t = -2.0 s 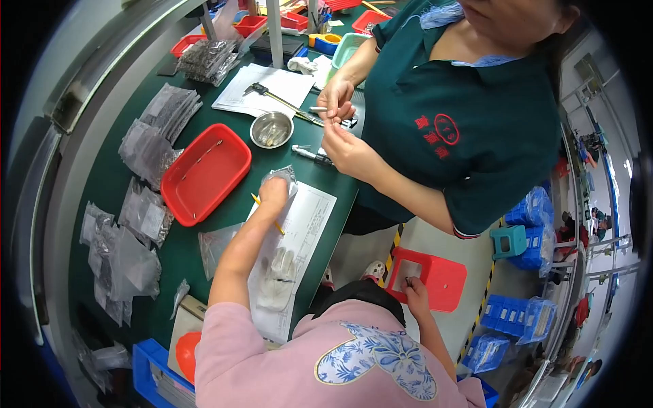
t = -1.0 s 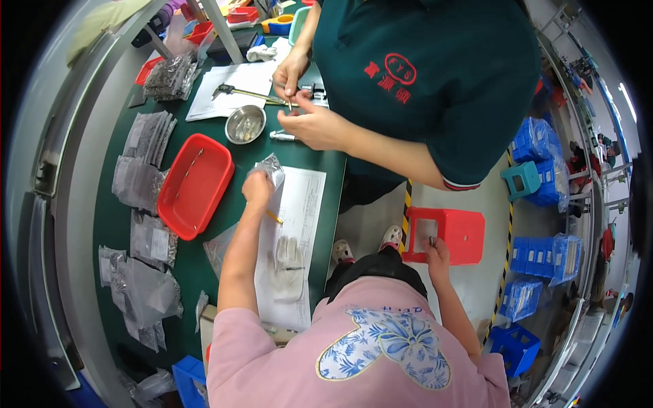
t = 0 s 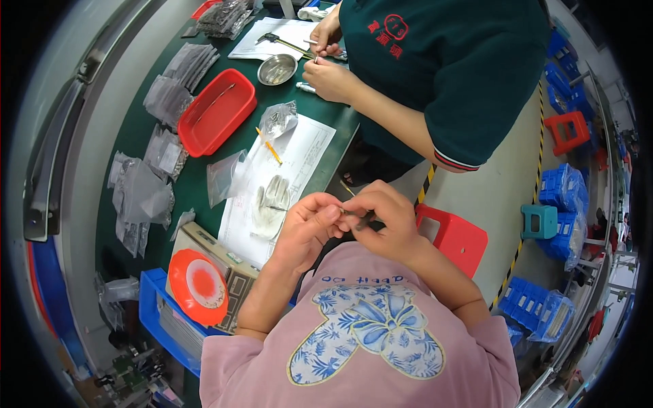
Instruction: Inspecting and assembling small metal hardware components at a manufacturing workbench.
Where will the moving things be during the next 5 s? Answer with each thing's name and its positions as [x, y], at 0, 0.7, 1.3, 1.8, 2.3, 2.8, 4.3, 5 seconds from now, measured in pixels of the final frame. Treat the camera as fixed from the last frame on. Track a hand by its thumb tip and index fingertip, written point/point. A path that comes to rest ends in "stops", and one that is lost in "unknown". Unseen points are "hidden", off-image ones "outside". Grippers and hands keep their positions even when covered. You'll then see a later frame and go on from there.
T-handle metal tap tool: [359, 207] [391, 230] [395, 216] [397, 220] [393, 227] [391, 224] [388, 227] [393, 222]
small silver metal part: [341, 210] [353, 220] [349, 216] [353, 221] [352, 227] stops
left hand: [330, 209]/[339, 203] [344, 221]/[347, 211] [346, 221]/[343, 211] [348, 228]/[346, 221] [348, 232]/[347, 224] stops
right hand: [351, 222]/[355, 211] [385, 235]/[384, 230] [385, 221]/[381, 201] [393, 218]/[378, 187] [392, 235]/[373, 201] [395, 236]/[378, 189] [397, 222]/[395, 211] [395, 224]/[388, 195]

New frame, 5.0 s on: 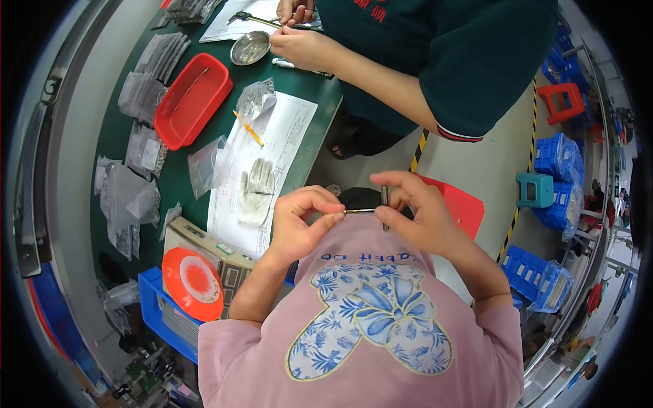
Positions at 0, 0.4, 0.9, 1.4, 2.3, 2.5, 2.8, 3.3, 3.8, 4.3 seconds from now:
T-handle metal tap tool: [385, 206] [376, 211] [383, 221] [385, 211] [385, 207] [382, 203] [379, 202] [382, 208] [377, 210] [366, 192]
left hand: [338, 217]/[338, 211] [340, 218]/[338, 212] [339, 221]/[336, 216] [344, 214]/[347, 227] [338, 215]/[338, 229] [338, 214]/[336, 230] [335, 213]/[334, 226] [336, 215]/[332, 229] [330, 211]/[326, 237] [315, 210]/[322, 218]
right hand: [387, 207]/[377, 176] [394, 208]/[382, 195] [390, 211]/[381, 200] [384, 211]/[393, 206] [393, 197]/[379, 184] [386, 211]/[372, 191] [389, 206]/[379, 190] [386, 214]/[371, 195] [373, 220]/[364, 209] [361, 187]/[353, 187]

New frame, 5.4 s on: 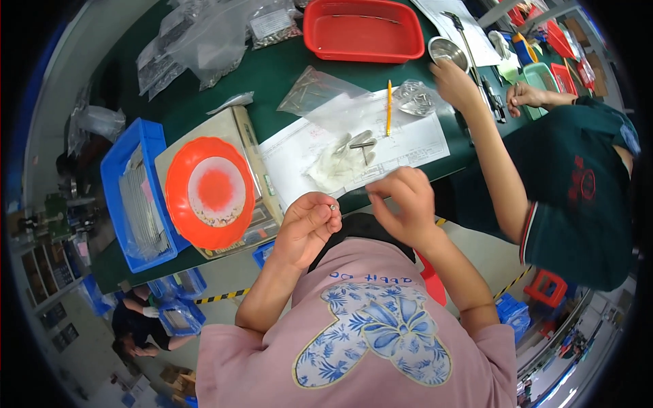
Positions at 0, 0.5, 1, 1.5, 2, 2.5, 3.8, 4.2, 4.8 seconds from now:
small silver metal part: [333, 207] [396, 254] [408, 285] [424, 303] [426, 312] [428, 313] hidden [440, 314] [429, 314]
slim dark thread gauge: hidden [399, 250] [417, 276] [429, 294] [422, 298] [422, 300] [433, 301] [431, 303] [424, 300]
left hand: [321, 208]/[326, 200] [373, 249]/[378, 238] [386, 272]/[388, 265] [397, 289]/[402, 282] [400, 296]/[406, 289] [403, 296]/[408, 290] unknown
right hand: [376, 194]/[376, 189] [418, 253]/[420, 250] [416, 280]/[433, 280] [422, 299]/[441, 295] [421, 302]/[438, 297] [425, 302]/[438, 302] [432, 300]/[445, 301] [429, 304]/[441, 302] [426, 298]/[434, 294]

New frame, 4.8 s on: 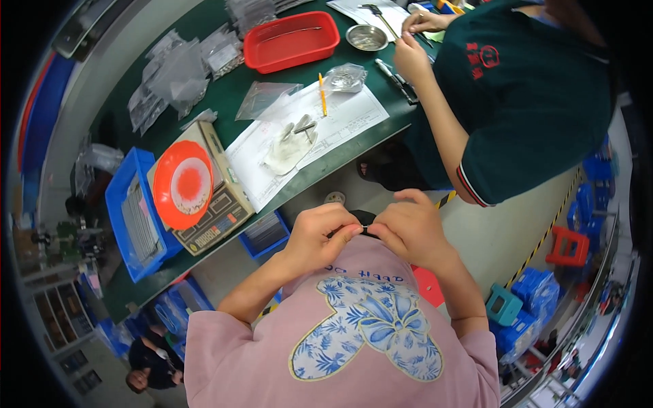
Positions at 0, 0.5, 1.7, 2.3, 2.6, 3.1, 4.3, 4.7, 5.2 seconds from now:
T-handle metal tap tool: [305, 130] [305, 130] [305, 130] [306, 143] [304, 141] [345, 155] [371, 145] [381, 156] [385, 156]
small silver metal part: [362, 230] [323, 220] [286, 157] [268, 53] [262, 57] [262, 57] hidden hidden hidden
slim dark thread gauge: [368, 231] [330, 220] [295, 161] [291, 142] stops
left hand: [355, 229]/[354, 227] [324, 225]/[324, 224] [293, 165]/[294, 176] [272, 62]/[269, 61] [312, 69]/[313, 66] [349, 94]/[348, 94] [337, 143]/[339, 147] [344, 157]/[347, 157] [344, 159]/[344, 152]
right hand: [374, 230]/[380, 223] [340, 226]/[342, 215] [308, 174]/[310, 165] [311, 140]/[310, 137] [312, 143]/[311, 138] [341, 159]/[344, 152] [377, 154]/[379, 140] [385, 164]/[388, 149] [379, 164]/[389, 146]

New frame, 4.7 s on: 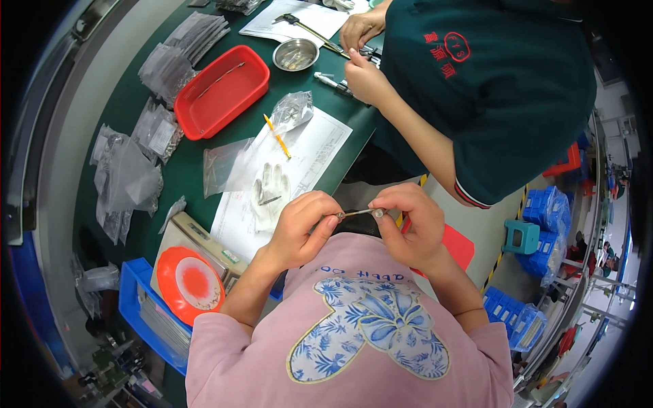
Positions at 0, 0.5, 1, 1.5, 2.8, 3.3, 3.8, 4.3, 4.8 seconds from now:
T-handle metal tap tool: [374, 212] [376, 206] [375, 231] [375, 249] [376, 239] [337, 221] hidden hidden hidden
slim dark thread gauge: [270, 200] [270, 200] [270, 200] [270, 200] [270, 200] [270, 200] [275, 198] [286, 164] [286, 164]
small silver metal part: [341, 215] [335, 213] [334, 227] [339, 241] [341, 235] [330, 223] hidden hidden hidden
white work glove: [270, 197] [270, 197] [270, 197] [270, 197] [270, 197] [270, 197] [274, 208] [266, 205] [278, 240]
left hand: [335, 218]/[337, 216] [334, 217]/[332, 211] [332, 231]/[331, 225] [335, 244]/[335, 239] [336, 236]/[338, 233] [320, 223]/[328, 225] [274, 227]/[275, 235] [265, 231]/[272, 226] [286, 237]/[285, 222]
right hand: [379, 212]/[378, 203] [372, 212]/[375, 191] [378, 241]/[366, 211] [374, 250]/[376, 241] [385, 246]/[381, 228] [350, 218]/[345, 213] [289, 197]/[292, 190] [274, 231]/[278, 221] [292, 261]/[302, 254]

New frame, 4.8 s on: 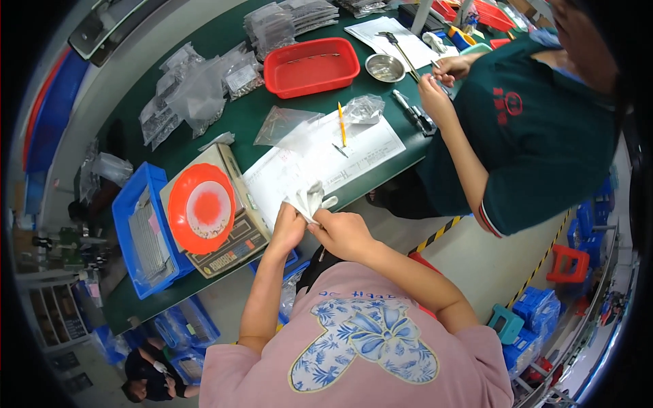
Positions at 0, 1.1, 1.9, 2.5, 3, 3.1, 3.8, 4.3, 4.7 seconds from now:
T-handle metal tap tool: hidden hidden hidden [399, 217] [391, 219] [386, 218] [397, 229] [413, 250] [411, 251]
small silver metal part: hidden hidden hidden [366, 223] [360, 210] [362, 210] [369, 217] [390, 236] [387, 236]
white work glove: [309, 202] [321, 229] [344, 226] [341, 238] [330, 214] [329, 211] [340, 212] [363, 233] [361, 231]
left hand: [314, 207]/[318, 195] [325, 198]/[343, 199] [346, 203]/[364, 188] [364, 204]/[370, 226] [363, 193]/[355, 215] [362, 194]/[356, 214] [375, 202]/[361, 224] [395, 221]/[380, 242] [393, 220]/[381, 238]
right hand: [310, 227]/[322, 226] [314, 273]/[323, 267] [312, 272]/[317, 268] [395, 217]/[395, 205] [402, 212]/[403, 189] [396, 225]/[391, 206] [401, 231]/[411, 218] [413, 253]/[418, 253] [416, 249]/[427, 228]

